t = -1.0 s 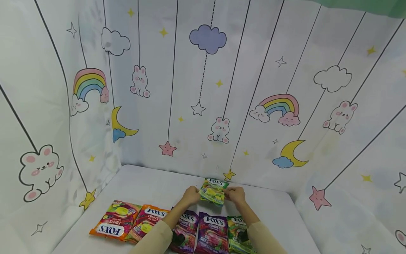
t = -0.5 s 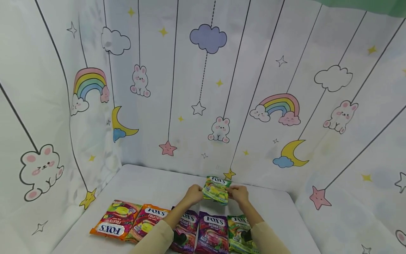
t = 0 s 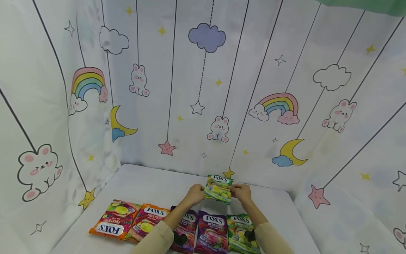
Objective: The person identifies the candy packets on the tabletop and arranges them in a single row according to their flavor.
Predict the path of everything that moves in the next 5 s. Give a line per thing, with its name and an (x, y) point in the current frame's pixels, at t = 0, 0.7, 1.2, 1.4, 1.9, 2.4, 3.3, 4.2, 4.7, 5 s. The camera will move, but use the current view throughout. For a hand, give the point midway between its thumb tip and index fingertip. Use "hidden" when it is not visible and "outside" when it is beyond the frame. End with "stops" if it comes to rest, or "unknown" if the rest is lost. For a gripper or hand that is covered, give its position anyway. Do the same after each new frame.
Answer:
green Fox's candy packet: (218, 188) (225, 190) (229, 192) (230, 192) (236, 196) (240, 201) (247, 208) (255, 217) (259, 224) (261, 227)
left hand: (205, 193) (212, 194) (216, 197) (218, 197) (224, 205) (228, 210) (235, 221) (245, 230) (249, 237) (251, 241)
right hand: (231, 188) (237, 188) (242, 190) (243, 190) (248, 194) (252, 198) (260, 204) (268, 214) (272, 220) (274, 224)

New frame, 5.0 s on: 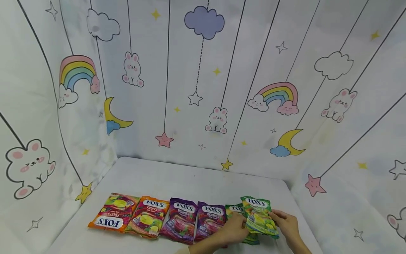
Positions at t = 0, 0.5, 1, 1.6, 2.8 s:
green Fox's candy packet: (259, 216) (262, 219) (265, 223) (269, 226) hidden
left hand: (250, 230) (247, 235) (254, 239) (258, 244) unknown
right hand: (272, 213) (274, 216) (277, 219) (280, 223) unknown

